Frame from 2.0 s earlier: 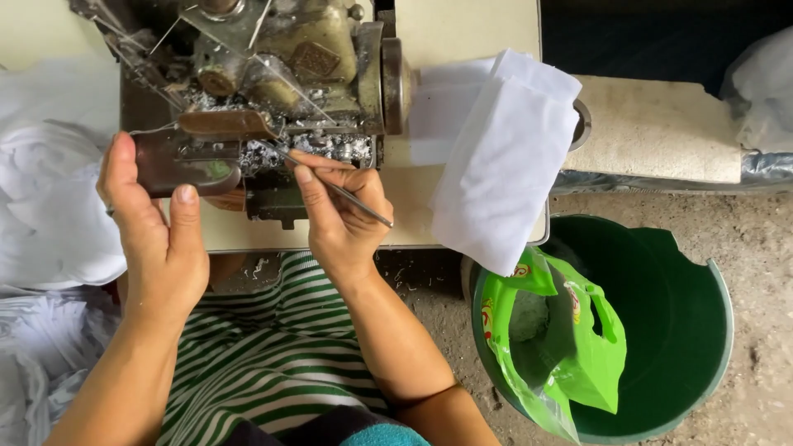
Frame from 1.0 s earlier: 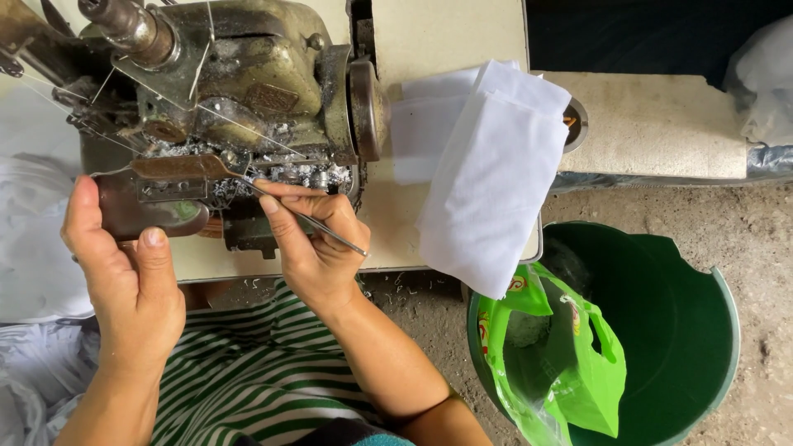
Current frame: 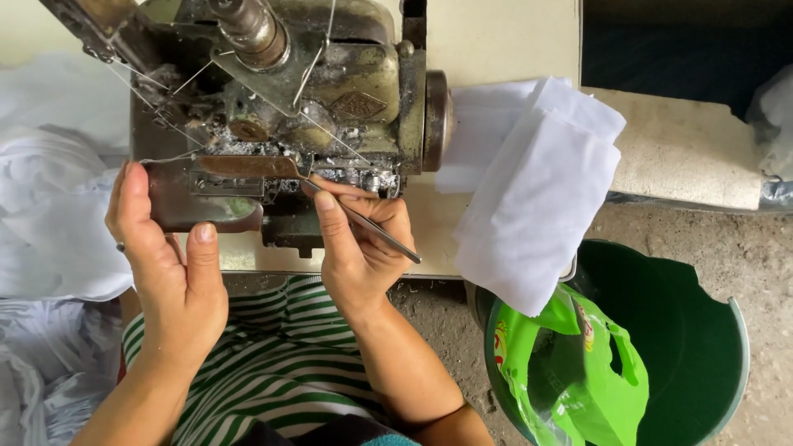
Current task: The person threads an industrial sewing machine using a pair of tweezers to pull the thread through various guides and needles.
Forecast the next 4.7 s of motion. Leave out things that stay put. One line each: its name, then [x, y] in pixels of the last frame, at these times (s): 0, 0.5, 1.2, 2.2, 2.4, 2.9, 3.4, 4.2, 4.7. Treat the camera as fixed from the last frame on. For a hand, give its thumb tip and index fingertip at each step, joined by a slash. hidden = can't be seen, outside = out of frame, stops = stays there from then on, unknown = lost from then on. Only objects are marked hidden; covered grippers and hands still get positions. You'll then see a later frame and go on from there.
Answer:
metal tweezers: [362, 221] [360, 225] [364, 221] [359, 231] [357, 228] [349, 230] [351, 247] [381, 296] [377, 316]
left hand: [196, 227]/[132, 175] [196, 229]/[131, 176] [321, 223]/[283, 180] [311, 235]/[266, 193] [306, 234]/[267, 192] [300, 230]/[266, 191] [297, 235]/[264, 197] [272, 216]/[303, 205] [288, 186]/[293, 194]
right hand: [323, 199]/[341, 214] [319, 205]/[337, 215] [314, 192]/[337, 202] [339, 220]/[338, 199] [339, 219]/[337, 197] [328, 217]/[325, 193] [328, 228]/[327, 216] [379, 301]/[378, 284] [359, 306]/[357, 297]

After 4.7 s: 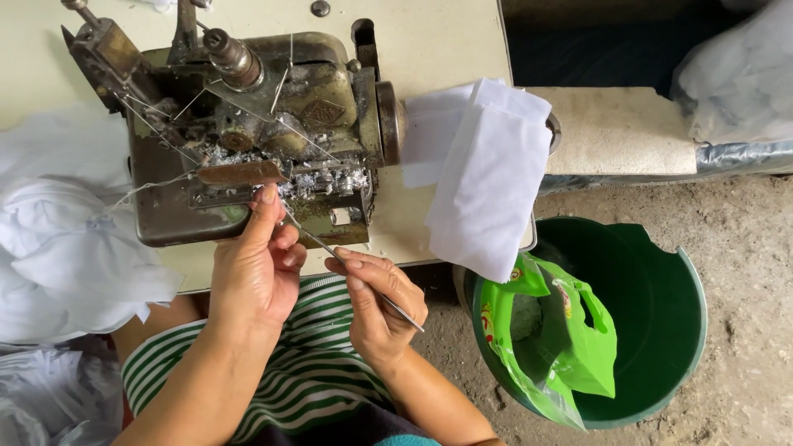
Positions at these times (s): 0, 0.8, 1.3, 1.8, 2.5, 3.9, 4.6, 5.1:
metal tweezers: [362, 280] [384, 272] [339, 227] [340, 224] [390, 210] [321, 199] [332, 199] [349, 215]
white thread strand: [284, 208] [270, 197] [266, 223] [266, 225] [253, 221] [269, 208] [264, 210] [261, 209]
left hand: [273, 186]/[278, 195] [266, 197]/[272, 199] [261, 234]/[267, 232] [260, 234]/[268, 232] [253, 248]/[256, 230] [264, 235]/[267, 228] [256, 223]/[257, 220] [257, 224]/[261, 218]
right hand: [345, 273]/[342, 266] [373, 263]/[371, 251] [314, 214]/[317, 201] [317, 210]/[320, 196] [394, 209]/[390, 197] [287, 191]/[277, 195] [304, 187]/[297, 195] [323, 213]/[314, 225]

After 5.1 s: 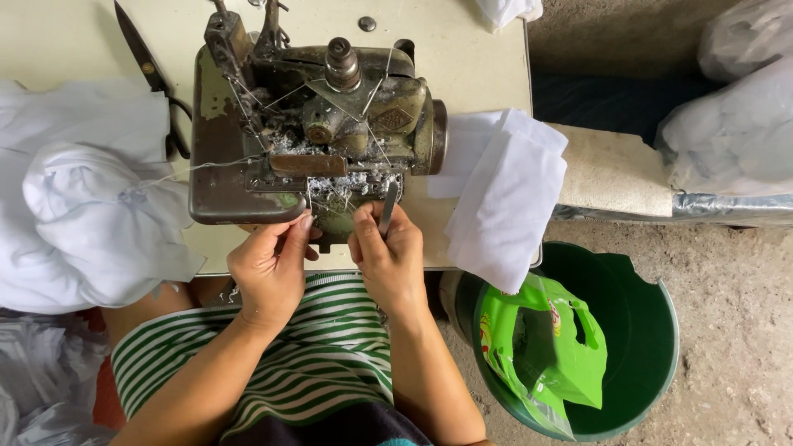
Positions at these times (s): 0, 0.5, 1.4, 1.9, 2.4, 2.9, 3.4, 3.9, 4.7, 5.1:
metal tweezers: [387, 218] [386, 236] [381, 251] [433, 322] [438, 301] [380, 233] [362, 219] [400, 245] [346, 214] [340, 205]
white thread strand: [309, 203] [311, 208] [364, 280] [364, 289] [298, 228] [292, 237] [299, 221] [296, 233] [259, 242] [275, 267]
left hand: [303, 216]/[308, 211] [305, 221]/[310, 217] [415, 409]/[413, 410] [305, 211]/[317, 189] [297, 255]/[321, 234] [320, 255]/[296, 198] [307, 233]/[317, 231] [306, 257]/[326, 236] [234, 289]/[263, 283] [252, 334]/[281, 334]
right hand: [363, 214]/[353, 224] [382, 221]/[380, 224] [346, 275]/[337, 271] [393, 322]/[385, 320] [411, 296]/[387, 285] [374, 226]/[369, 212] [350, 198]/[336, 191] [410, 230]/[386, 224] [310, 202]/[327, 200] [308, 185]/[317, 222]

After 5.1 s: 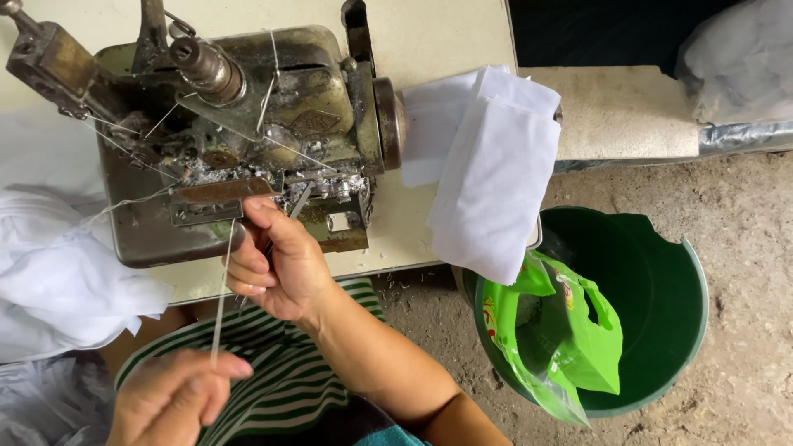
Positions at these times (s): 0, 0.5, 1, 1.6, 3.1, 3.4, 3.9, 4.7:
metal tweezers: [289, 221] [320, 217] [333, 302] [364, 265] [336, 257] [388, 245] [324, 262] [321, 238]
white thread strand: [222, 304] [325, 317] [257, 283] [260, 256] [323, 369] [288, 292] [238, 274] [198, 307]
left hand: [209, 379]/[244, 371] [340, 362]/[359, 351] [261, 282]/[259, 235] [254, 226]/[252, 211] [357, 434]/outside [285, 298]/[303, 279] [251, 286]/[262, 295] [224, 297]/[241, 296]
right hand: [245, 204]/[264, 245] [276, 199]/[274, 223] [277, 299]/[276, 304] [329, 272]/[327, 247] [282, 271]/[288, 286] [337, 240]/[339, 246] [304, 227]/[272, 215] [295, 221]/[279, 226]

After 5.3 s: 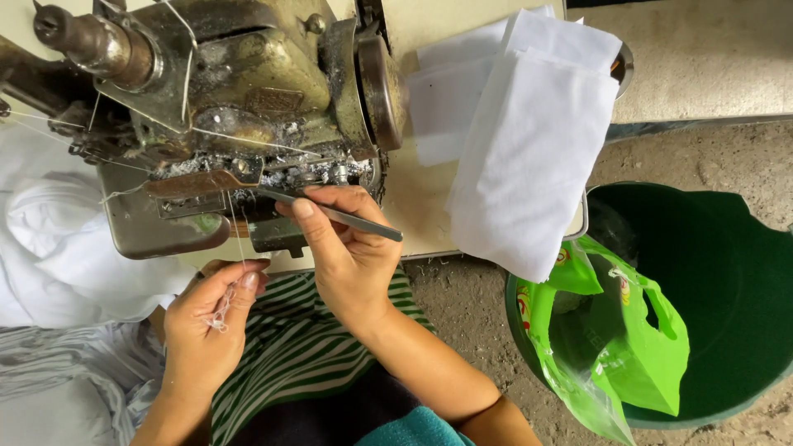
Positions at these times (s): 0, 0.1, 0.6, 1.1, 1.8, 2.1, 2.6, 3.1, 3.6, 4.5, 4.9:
metal tweezers: [330, 213] [327, 218] [322, 238] [321, 236] [322, 235] [316, 223] [323, 234] [378, 246] [273, 201] [307, 241] [287, 227]
white thread strand: [227, 304] [227, 304] [227, 303] [224, 298] [224, 298] [229, 298] [226, 309] [219, 332] [235, 318] [183, 308] [189, 306]
left hand: [252, 281]/[261, 266] [253, 283]/[261, 267] [256, 284]/[265, 267] [252, 280]/[261, 263] [252, 279]/[261, 263] [257, 278]/[267, 263] [261, 285]/[267, 268] [260, 304]/[268, 287] [268, 298]/[271, 287] [216, 272]/[221, 245] [222, 274]/[229, 253]
right hand: [301, 210]/[307, 199] [289, 216]/[307, 205] [269, 226]/[299, 227] [276, 219]/[301, 227] [272, 218]/[298, 226] [261, 215]/[285, 218] [276, 218]/[284, 218] [354, 225]/[320, 227] [250, 230]/[238, 207] [290, 209]/[252, 186] [261, 219]/[258, 191]

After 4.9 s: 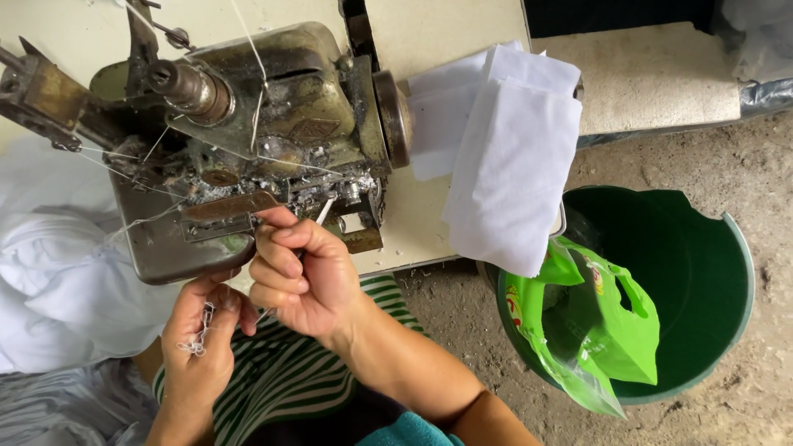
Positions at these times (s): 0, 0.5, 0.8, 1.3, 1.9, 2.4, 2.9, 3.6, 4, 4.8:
metal tweezers: [304, 245] [297, 225] [331, 244] [350, 246] [376, 264] [391, 271] [399, 294] [290, 228] [308, 228] [334, 266]
white thread strand: [202, 332] [225, 339] [308, 359] [322, 342] [307, 342] [270, 237] [260, 440] [244, 424] [224, 387] hidden
left hand: [232, 297]/[237, 276] [256, 310]/[262, 318] [295, 371]/[331, 370] [326, 347]/[340, 333] [308, 355]/[329, 343] [274, 230]/[285, 220] [267, 441]/[287, 422] [245, 424]/[264, 405] [227, 376]/[245, 361] [199, 354]/[183, 346]
right hand: [277, 239]/[277, 214] [251, 217]/[273, 238] [283, 243]/[278, 251] [324, 212]/[328, 219] [359, 239]/[360, 234] [343, 263]/[341, 273] [358, 281]/[325, 283] [250, 206]/[265, 218] [269, 214]/[277, 232] [298, 252]/[315, 268]

